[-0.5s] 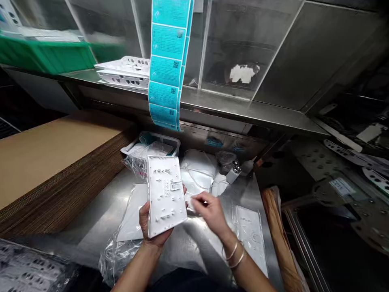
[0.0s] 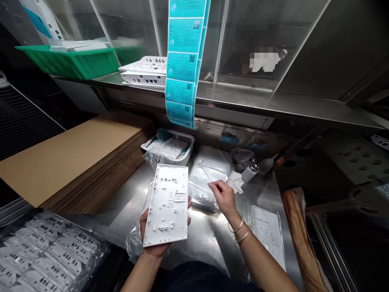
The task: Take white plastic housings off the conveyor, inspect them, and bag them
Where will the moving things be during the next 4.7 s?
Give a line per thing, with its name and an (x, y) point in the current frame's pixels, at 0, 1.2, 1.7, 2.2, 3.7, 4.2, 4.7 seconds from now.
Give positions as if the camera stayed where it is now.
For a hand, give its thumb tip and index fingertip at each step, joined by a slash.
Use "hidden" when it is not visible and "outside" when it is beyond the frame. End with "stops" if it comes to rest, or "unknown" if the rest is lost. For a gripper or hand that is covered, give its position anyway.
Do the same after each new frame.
white plastic housing: (167, 204) (164, 214) (177, 203) (188, 193) (271, 246) stops
white plastic housing: hidden hidden outside outside outside outside (342, 287)
clear plastic bag: (207, 182) (209, 184) (212, 188) (216, 193) (273, 276) stops
left hand: (150, 211)/(172, 192) (143, 219)/(161, 204) unknown
right hand: (213, 185)/(211, 189) (199, 189)/(202, 185) unknown

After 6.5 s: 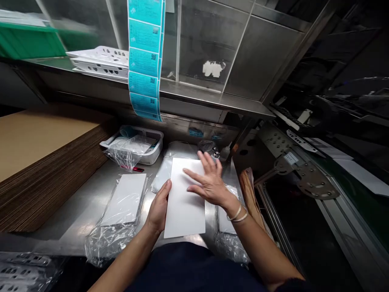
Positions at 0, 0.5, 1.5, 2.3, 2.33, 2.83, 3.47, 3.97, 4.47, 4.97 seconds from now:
white plastic housing: (185, 197) (189, 196) (188, 191) (191, 191) (194, 191) (186, 201) (135, 186) (126, 192) (156, 186) (150, 186)
left hand: (173, 181)/(178, 176) (193, 201)/(185, 178) (175, 185)/(182, 185) (176, 187)/(183, 187) (178, 192)/(181, 184) (189, 226)/(183, 181) (124, 181)/(142, 179) (105, 184)/(129, 180) unknown
right hand: (187, 188)/(184, 170) (199, 187)/(187, 190) (201, 191)/(194, 191) (209, 187)/(202, 185) (206, 193)/(200, 191) (188, 225)/(188, 234) (193, 197)/(191, 196) (166, 195)/(169, 188) (165, 194)/(167, 196) (161, 194)/(163, 196)

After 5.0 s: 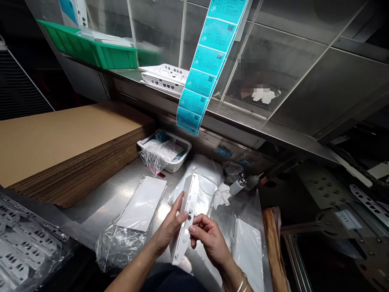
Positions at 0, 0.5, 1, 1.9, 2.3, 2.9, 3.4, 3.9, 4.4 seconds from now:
white plastic housing: (185, 218) (184, 217) (185, 221) (175, 216) (151, 222) (182, 196) (182, 197) (181, 197) (199, 215)
clear plastic bag: hidden hidden hidden (194, 181) (191, 188) (204, 188) (206, 192) (206, 185) (193, 189)
left hand: (187, 210)/(185, 193) (188, 207)/(185, 190) (189, 209)/(181, 189) (174, 208)/(166, 190) (148, 209)/(157, 203) (181, 189)/(189, 186) (177, 190)/(192, 187) (184, 190)/(189, 186) (202, 207)/(197, 193)
right hand: (191, 227)/(191, 228) (197, 198)/(206, 183) (199, 174)/(197, 175) (192, 205)/(188, 206) (201, 192)/(205, 192) (211, 190)/(211, 189) (210, 193)/(210, 196) (223, 183)/(220, 187) (217, 184)/(211, 181)

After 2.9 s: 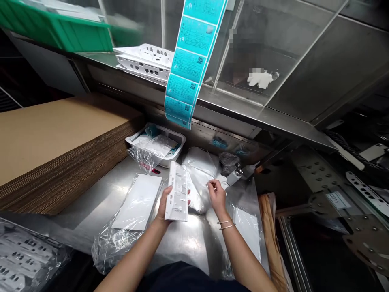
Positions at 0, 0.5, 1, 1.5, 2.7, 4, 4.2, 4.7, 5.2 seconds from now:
white plastic housing: (177, 192) (177, 193) (176, 194) (195, 211) (142, 202) stops
white plastic housing: hidden hidden hidden hidden outside outside outside (194, 277) (198, 237)
clear plastic bag: (199, 182) (202, 186) (202, 178) (188, 184) (127, 226) stops
left hand: (175, 187)/(183, 182) (170, 189)/(186, 183) (178, 187)/(184, 182) (197, 206)/(192, 189) (146, 189)/(146, 187) unknown
right hand: (207, 183)/(207, 182) (206, 187)/(206, 190) (218, 176)/(216, 180) (212, 178)/(207, 175) outside/(215, 284) (372, 291)/(347, 269) (259, 277)/(251, 258) (216, 268)/(213, 251) (236, 242)/(225, 234)

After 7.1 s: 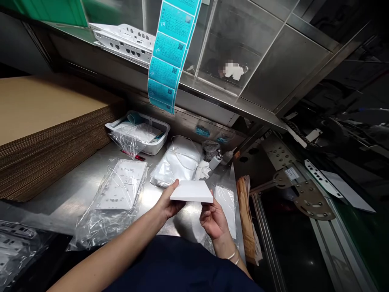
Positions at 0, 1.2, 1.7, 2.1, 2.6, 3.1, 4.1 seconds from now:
white plastic housing: (191, 191) (197, 194) (173, 186) (149, 178) (158, 166) (138, 166) (160, 172)
clear plastic bag: hidden hidden hidden (190, 149) (190, 149) (190, 149) (183, 161)
white wiping cloth: (203, 170) (203, 170) (203, 170) (202, 170) (175, 180) (202, 169) (203, 168)
right hand: (209, 190)/(204, 191) (198, 199)/(190, 200) (196, 190)/(187, 199) (209, 173)/(207, 170) (178, 175)/(175, 171) (200, 169)/(199, 170) (192, 162)/(189, 169)

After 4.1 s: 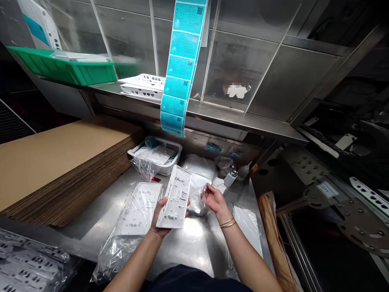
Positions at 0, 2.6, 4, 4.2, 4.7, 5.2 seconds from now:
white plastic housing: (175, 197) (252, 238) stops
white plastic housing: (372, 197) (326, 188) (214, 210) (215, 210) (212, 222) (204, 219)
clear plastic bag: (196, 191) (253, 254) stops
left hand: (170, 198)/(181, 191) (214, 199)/(213, 198) (218, 251)/(212, 203) (221, 257)/(213, 206) (197, 236)/(201, 210) (195, 203)/(202, 205)
right hand: (206, 184)/(203, 191) outside/(386, 200) (216, 208)/(204, 216) (217, 208)/(206, 215) (220, 223)/(220, 215) (223, 211)/(214, 209)

